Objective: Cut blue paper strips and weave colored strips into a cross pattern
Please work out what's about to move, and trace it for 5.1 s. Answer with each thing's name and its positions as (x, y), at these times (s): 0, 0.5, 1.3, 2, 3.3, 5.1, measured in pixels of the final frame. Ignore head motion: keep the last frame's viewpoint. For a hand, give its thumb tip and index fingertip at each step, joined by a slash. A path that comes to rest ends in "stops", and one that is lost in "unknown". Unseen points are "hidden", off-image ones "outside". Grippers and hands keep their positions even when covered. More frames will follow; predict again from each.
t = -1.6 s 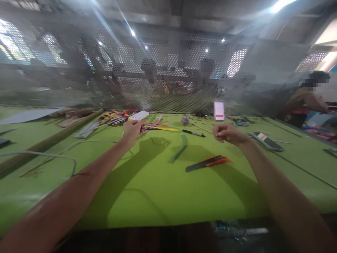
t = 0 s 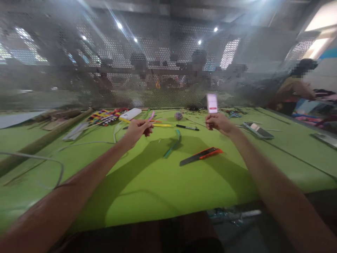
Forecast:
multicolored rubber band ball: (179, 116) (179, 116) hidden hidden (175, 116) (140, 127)
left hand: (151, 124)/(151, 128) (148, 126)/(147, 129) (153, 124)/(153, 127) (152, 123)/(155, 123) (149, 132)/(153, 123) unknown
right hand: (205, 122)/(207, 122) (182, 105)/(183, 107) (169, 119)/(167, 117) (165, 119)/(166, 120) (171, 118)/(173, 116) (137, 125)/(140, 117)

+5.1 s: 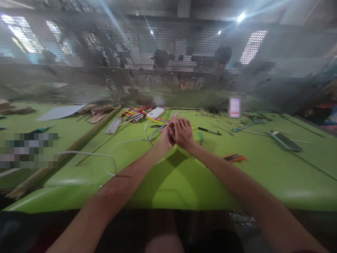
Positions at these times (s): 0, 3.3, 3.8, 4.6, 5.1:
blue paper strip: (202, 138) (202, 138) (202, 138) (204, 143) (192, 127)
orange and black utility knife: (234, 158) (234, 158) (234, 158) (234, 158) (227, 158)
multicolored rubber band ball: (173, 131) hidden hidden (192, 120) (192, 120)
right hand: (169, 127)/(169, 120) (216, 126)/(217, 125) (224, 126)/(220, 126) (215, 146)/(211, 145) (225, 161)/(222, 158)

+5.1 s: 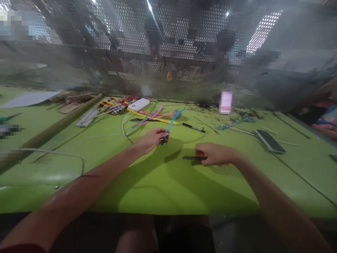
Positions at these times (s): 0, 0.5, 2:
blue paper strip: (172, 122) (175, 136) (191, 130)
orange and black utility knife: (204, 159) (184, 135) (196, 139)
left hand: (169, 134)/(168, 134) (176, 139)/(170, 143) (175, 152)/(176, 153)
right hand: (204, 160)/(201, 158) (179, 132)/(175, 133) (186, 137)/(180, 133)

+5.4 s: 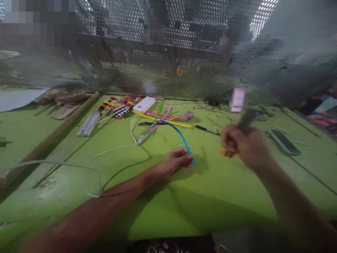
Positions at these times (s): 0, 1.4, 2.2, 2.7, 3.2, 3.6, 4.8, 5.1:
blue paper strip: (176, 129) (173, 140) (169, 138) (167, 140) (168, 144) (172, 145) stops
orange and black utility knife: (237, 135) (202, 162) (206, 168) (217, 163) (208, 164) (204, 165) (207, 167) (205, 161)
left hand: (195, 155)/(189, 159) (196, 165)/(191, 161) (196, 160)/(190, 160) (193, 158)/(190, 157) (196, 161)/(195, 162) (198, 166)/(197, 166) (198, 168)/(192, 165) (196, 167)/(189, 163)
right hand: (219, 130)/(217, 139) (195, 158)/(199, 167) (196, 163)/(194, 165) (205, 153)/(207, 160) (199, 160)/(206, 167) (195, 159)/(200, 167) (201, 163)/(201, 171) (193, 164)/(193, 167)

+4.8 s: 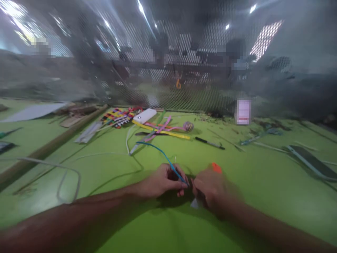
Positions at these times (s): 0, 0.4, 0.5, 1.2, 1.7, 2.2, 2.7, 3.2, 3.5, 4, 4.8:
orange and black utility knife: (204, 188) (206, 181) (203, 180) (200, 182) (201, 183) (202, 182) (196, 180) (195, 180) stops
right hand: (197, 181)/(198, 193) (191, 184)/(191, 187) (189, 182)/(191, 186) (191, 183)/(192, 187) (192, 185)/(192, 190) (194, 179)/(195, 189) (188, 173)/(192, 186) (184, 173)/(190, 186) stops

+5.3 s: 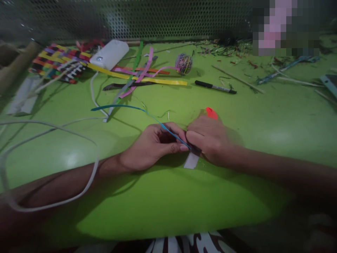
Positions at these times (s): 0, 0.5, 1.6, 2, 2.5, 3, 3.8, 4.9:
right hand: (184, 135)/(194, 148) (185, 134)/(190, 144) (184, 135)/(192, 145) (185, 135)/(190, 144) (183, 133)/(190, 143) stops

